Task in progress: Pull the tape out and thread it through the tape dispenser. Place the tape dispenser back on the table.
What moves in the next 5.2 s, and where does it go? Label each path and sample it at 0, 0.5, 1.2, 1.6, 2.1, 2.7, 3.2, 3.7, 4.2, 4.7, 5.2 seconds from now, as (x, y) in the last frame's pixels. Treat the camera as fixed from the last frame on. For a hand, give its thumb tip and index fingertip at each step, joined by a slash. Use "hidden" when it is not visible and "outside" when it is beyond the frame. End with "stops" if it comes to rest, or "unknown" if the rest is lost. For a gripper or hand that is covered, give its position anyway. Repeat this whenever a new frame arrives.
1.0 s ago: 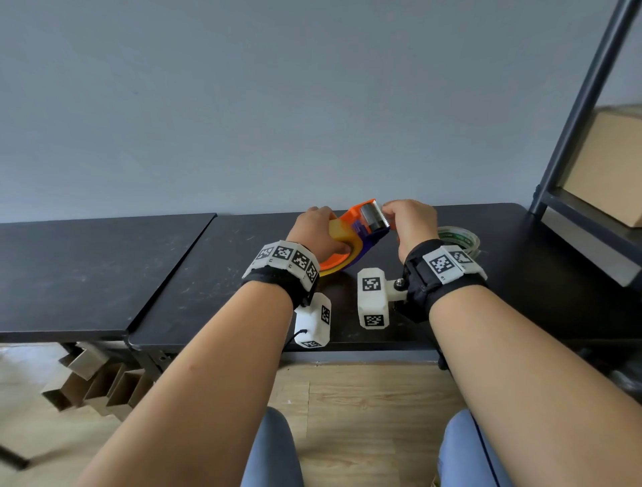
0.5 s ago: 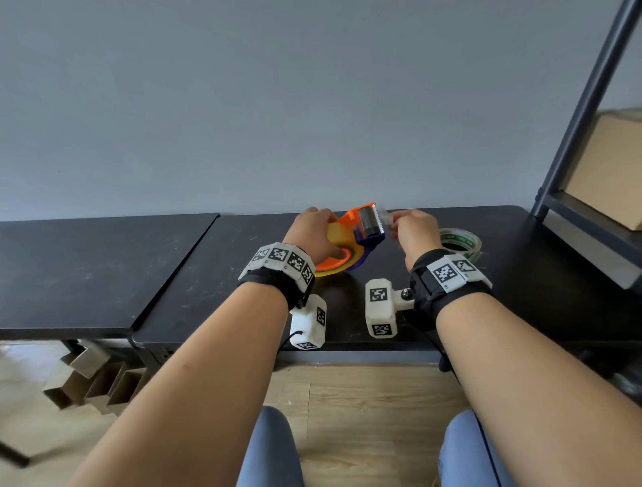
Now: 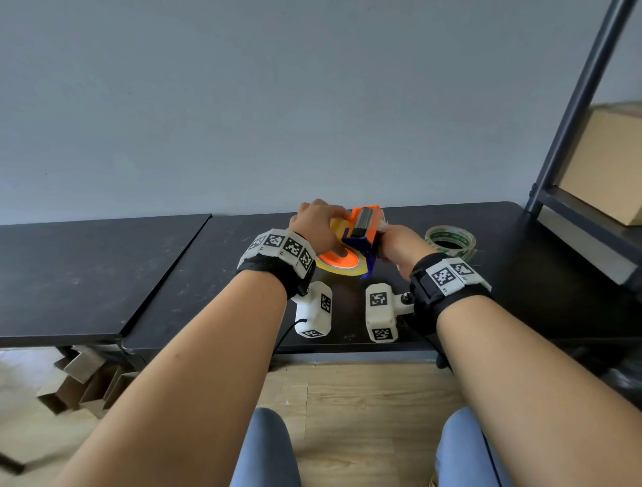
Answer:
orange and blue tape dispenser with yellow roll: (353, 243) (355, 237) (340, 231) (332, 240) (333, 238) (340, 243) (345, 245) (331, 228) (327, 241) (341, 241) (341, 241)
left hand: (348, 254)/(353, 218) (343, 223)/(346, 192) (315, 179)/(313, 190) (294, 190)/(290, 204) (287, 182)/(291, 192) (310, 189)/(313, 197) (318, 174)/(317, 178) (286, 191)/(290, 204) (268, 210)/(280, 219) (296, 216)/(306, 217) (354, 216)/(350, 221)
right hand: (380, 244)/(367, 235) (376, 255)/(368, 241) (336, 226)/(339, 234) (323, 220)/(337, 241) (326, 215)/(338, 237) (332, 214)/(347, 235) (342, 211)/(353, 232) (332, 224)/(340, 230) (329, 248)/(340, 235) (331, 219)/(324, 221) (348, 216)/(353, 223)

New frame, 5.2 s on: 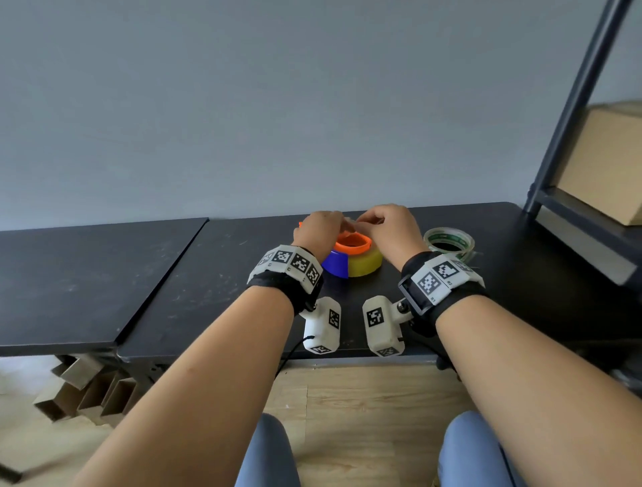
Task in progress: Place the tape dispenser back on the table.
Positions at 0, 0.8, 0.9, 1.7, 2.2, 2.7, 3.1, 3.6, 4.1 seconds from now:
orange and blue tape dispenser with yellow roll: (347, 254) (347, 254) (347, 254) (347, 254) (347, 254) (334, 239) (324, 235) (309, 235) (309, 234)
green and white tape roll: (449, 244) (443, 247) (445, 247) (442, 246) (438, 246) (428, 247) (396, 243) (368, 239) (366, 237)
left hand: (351, 220)/(347, 225) (403, 241)/(415, 236) (414, 249)/(425, 242) (415, 258)/(437, 248) (405, 244)/(414, 232) (369, 251)/(363, 245) (347, 252)/(348, 256) (313, 253)/(328, 241) (320, 258)/(325, 235)
right hand: (345, 220)/(350, 227) (445, 233)/(445, 242) (456, 240)/(457, 247) (439, 246)/(452, 244) (458, 242)/(447, 242) (438, 250)/(425, 252) (401, 250)/(392, 253) (373, 246)/(366, 245) (365, 247)/(365, 245)

